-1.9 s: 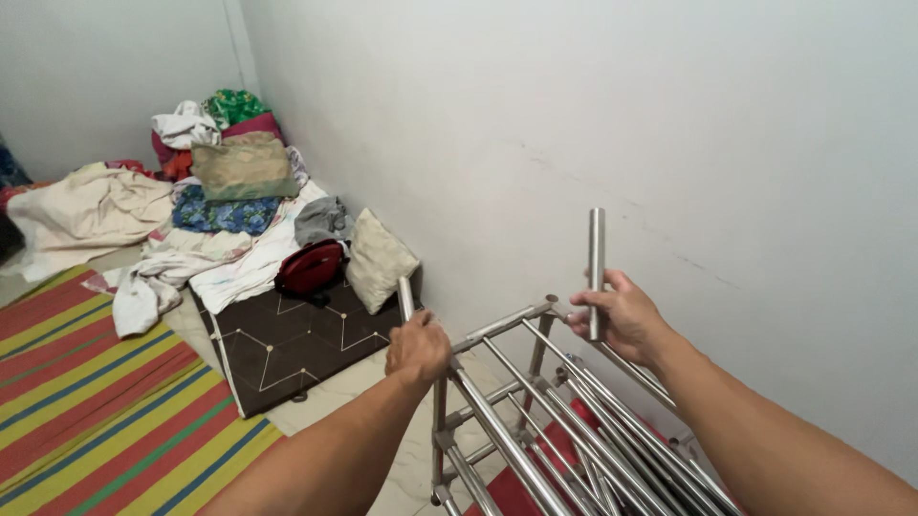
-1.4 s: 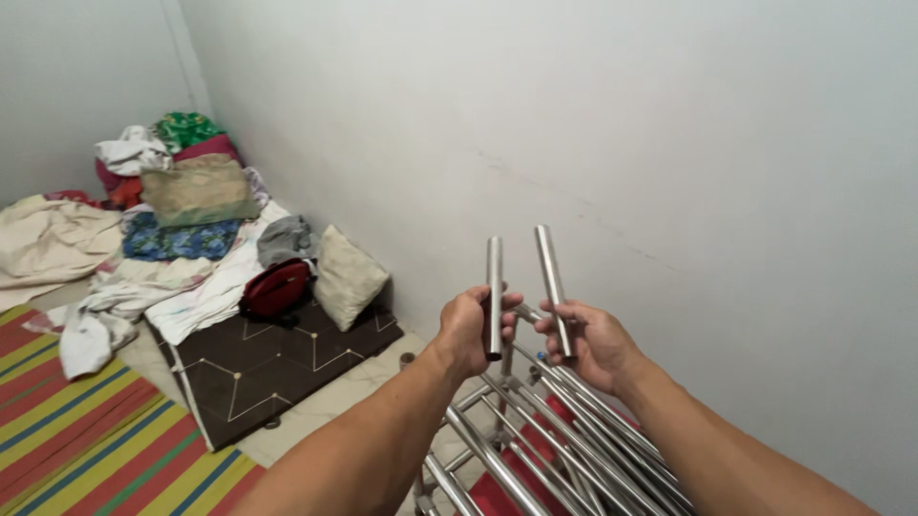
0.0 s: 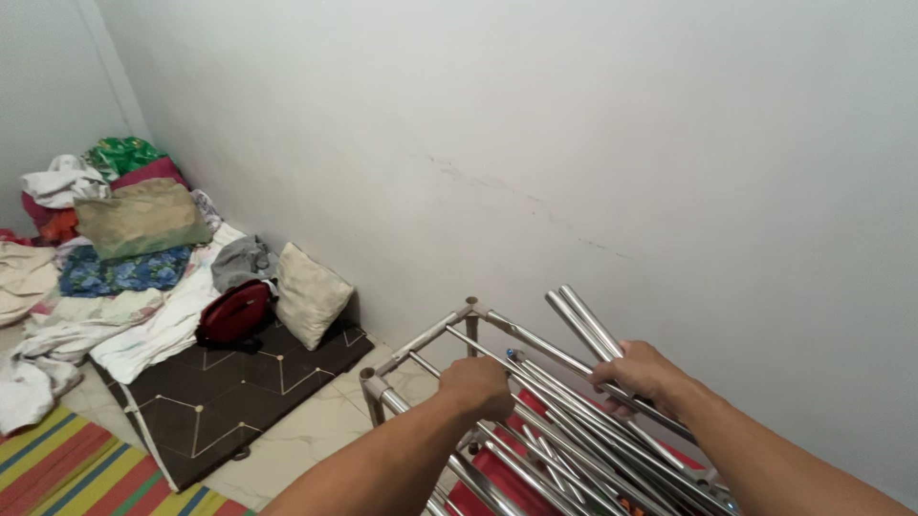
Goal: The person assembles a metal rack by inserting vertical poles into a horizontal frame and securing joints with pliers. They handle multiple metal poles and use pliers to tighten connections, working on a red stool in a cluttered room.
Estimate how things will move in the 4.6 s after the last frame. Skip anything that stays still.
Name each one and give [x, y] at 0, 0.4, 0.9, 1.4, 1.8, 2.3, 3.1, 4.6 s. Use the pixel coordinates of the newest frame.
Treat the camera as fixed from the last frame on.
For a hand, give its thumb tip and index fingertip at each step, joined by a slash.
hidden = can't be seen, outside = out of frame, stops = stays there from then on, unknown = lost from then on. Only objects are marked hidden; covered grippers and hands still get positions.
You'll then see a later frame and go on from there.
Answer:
steel tube rack: [516, 430] [513, 439] [470, 456] [351, 455] [288, 430] [230, 427] [250, 423] [395, 390]
short steel tube: [601, 331] [592, 335] [558, 314] [462, 303] [408, 282] [395, 287] [478, 373] [589, 438]
short steel tube: [587, 335] [578, 338] [543, 315] [445, 306] [392, 286] [378, 290] [456, 368] [573, 438]
left hand: [490, 408]/[489, 399] [485, 410]/[481, 410] [438, 391]/[440, 383] [384, 351]/[382, 365] [357, 299]/[338, 298] [308, 298]/[288, 292] [372, 368]/[340, 352] [489, 384]/[464, 364]
right hand: [591, 374]/[600, 369] [571, 366]/[592, 371] [534, 351]/[559, 356] [425, 340]/[454, 340] [370, 315]/[387, 323] [358, 324]/[373, 325] [460, 391]/[465, 391] [590, 470]/[609, 452]

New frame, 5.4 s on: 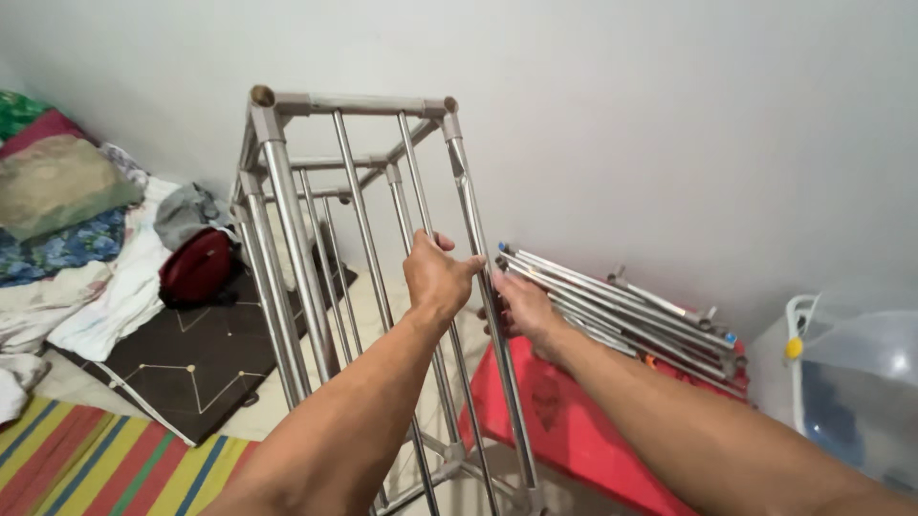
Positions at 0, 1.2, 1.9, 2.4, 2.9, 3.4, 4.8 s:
steel tube rack: [380, 301] [335, 317] [332, 319] [339, 328] [333, 346] [325, 344] [440, 285]
left hand: [481, 257]/[442, 249] [413, 225]/[362, 225] [396, 222]/[352, 225] [369, 210]/[345, 220] [341, 227]/[331, 233] [308, 201]/[284, 198] [544, 162]/[453, 87]
right hand: [499, 274]/[485, 290] [434, 240]/[436, 283] [438, 287]/[456, 302] [437, 263]/[461, 297] [422, 271]/[451, 305] [434, 260]/[462, 293] [547, 234]/[557, 265]

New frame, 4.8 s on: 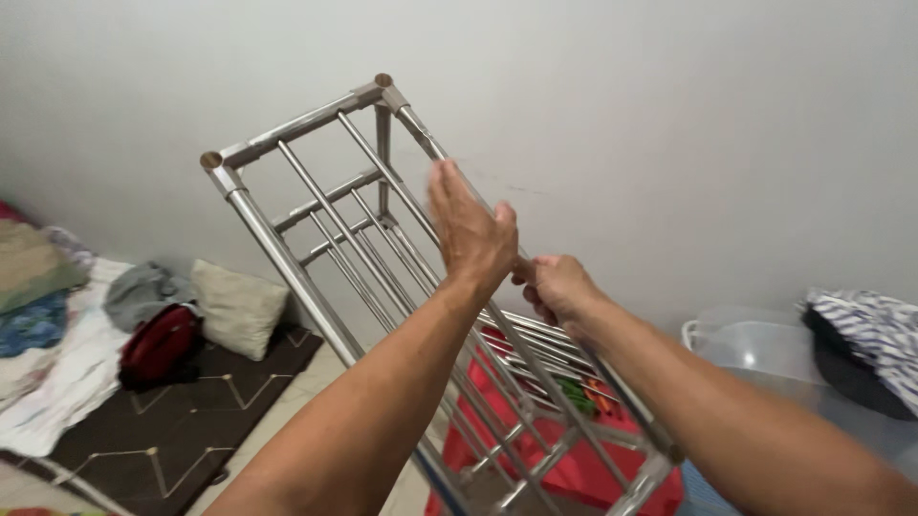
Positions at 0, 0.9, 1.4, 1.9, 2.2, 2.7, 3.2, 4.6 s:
steel tube rack: [430, 301] [395, 314] [442, 310] [456, 309] [456, 307] [464, 313] [469, 314] [459, 342]
left hand: [503, 205]/[439, 157] [502, 270]/[453, 250] [553, 302]/[517, 283] [555, 320]/[531, 299] [548, 323]/[526, 303] [549, 324]/[523, 307] [548, 322]/[520, 304] [553, 265]/[501, 262]
right hand: [508, 257]/[518, 282] [502, 301]/[482, 345] [597, 356]/[599, 362] [631, 394]/[633, 400] [620, 416]/[623, 424] [608, 401]/[634, 386] [609, 402]/[623, 394] [590, 350]/[583, 354]

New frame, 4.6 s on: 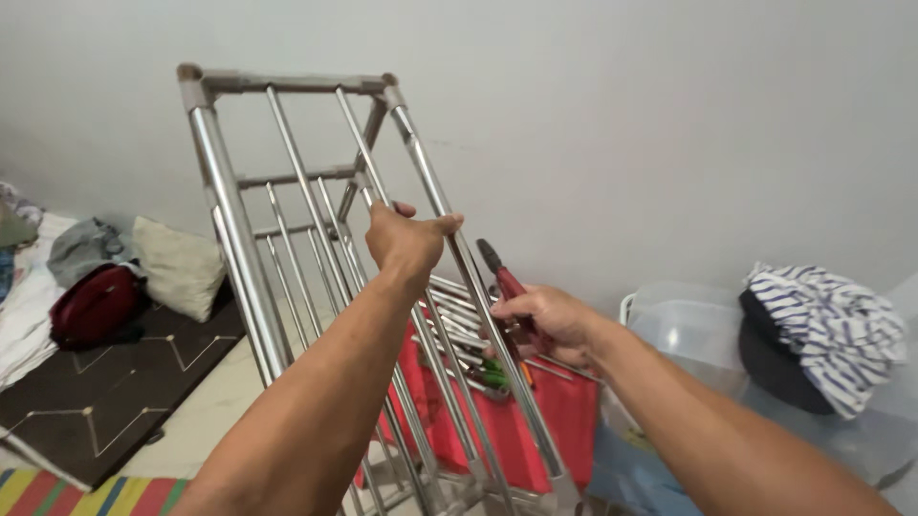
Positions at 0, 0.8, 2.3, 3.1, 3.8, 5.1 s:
steel tube rack: [359, 301] [405, 302] [416, 258] [415, 284] [434, 302] [442, 313]
red-handled pliers: [511, 292] [517, 286] [697, 297] [715, 331] [701, 345] [699, 353]
left hand: [459, 220]/[407, 217] [505, 219]/[433, 207] [470, 306]/[512, 255] [469, 324]/[520, 281] [482, 340]/[527, 302] [491, 356]/[533, 301]
right hand: [498, 308]/[492, 312] [492, 304]/[487, 313] [650, 282]/[655, 294] [666, 322]/[679, 337] [657, 337]/[667, 348] [656, 344]/[667, 353]

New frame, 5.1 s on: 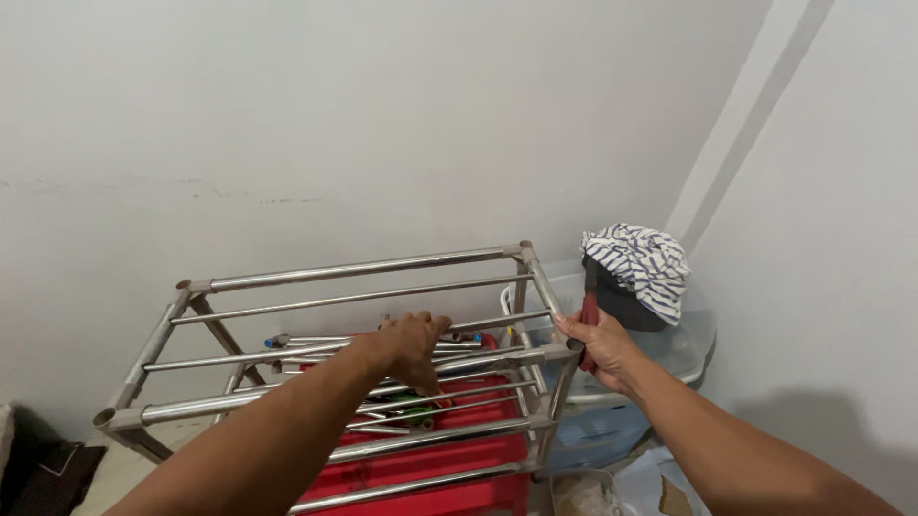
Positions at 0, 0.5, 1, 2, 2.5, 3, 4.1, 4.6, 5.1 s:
steel tube rack: [359, 373] [349, 373] [361, 379] [334, 374] [326, 382] [330, 382] [343, 380] [340, 382] [334, 383]
red-handled pliers: [590, 311] [584, 308] [586, 305] [533, 408] [538, 408] [511, 401] stops
left hand: [428, 394]/[445, 323] [518, 369]/[492, 370] [507, 371]/[487, 358] [490, 364]/[486, 362] [481, 360]/[486, 349] [473, 357]/[477, 347] [497, 366]/[485, 345] [508, 382]/[484, 350] [508, 381]/[480, 350]
right hand: [557, 317]/[567, 321] [551, 318]/[566, 322] [552, 314]/[570, 319] [532, 454]/[525, 431] [547, 449]/[521, 424] [513, 458]/[480, 409] [490, 428]/[484, 411] [503, 436]/[500, 431] [499, 434]/[489, 415]

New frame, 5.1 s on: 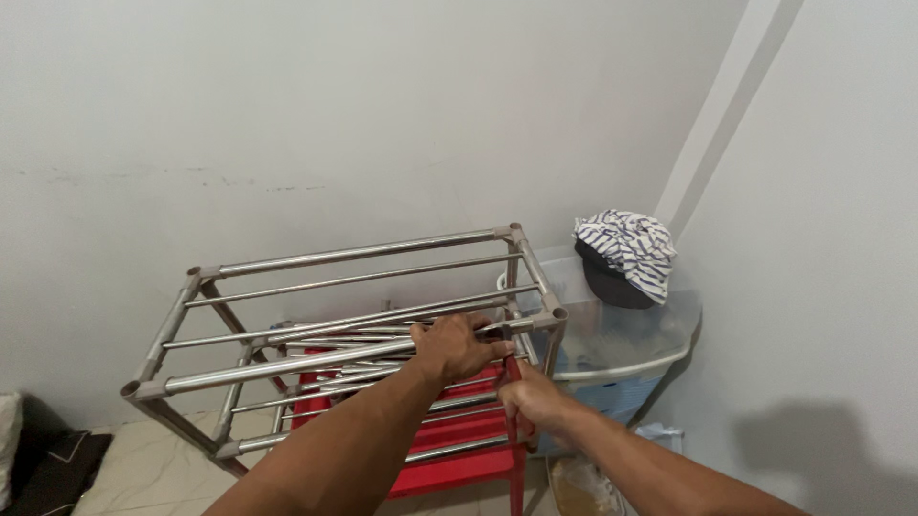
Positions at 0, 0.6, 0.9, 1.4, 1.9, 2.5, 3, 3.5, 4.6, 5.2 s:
left hand: [516, 350]/[489, 324] [514, 353]/[487, 329] [513, 352]/[485, 326] [510, 351]/[485, 326] [508, 351]/[485, 326] [504, 335]/[496, 324] [486, 334]/[482, 328] [491, 340]/[482, 328] [500, 344]/[486, 328] [509, 352]/[487, 331]
right hand: [506, 401]/[497, 385] [508, 403]/[500, 388] [509, 405]/[496, 382] [508, 407]/[493, 381] [507, 407]/[493, 382] [520, 419]/[499, 394] [538, 417]/[507, 389] [504, 382]/[491, 367] [514, 393]/[499, 368] [517, 398]/[499, 370]

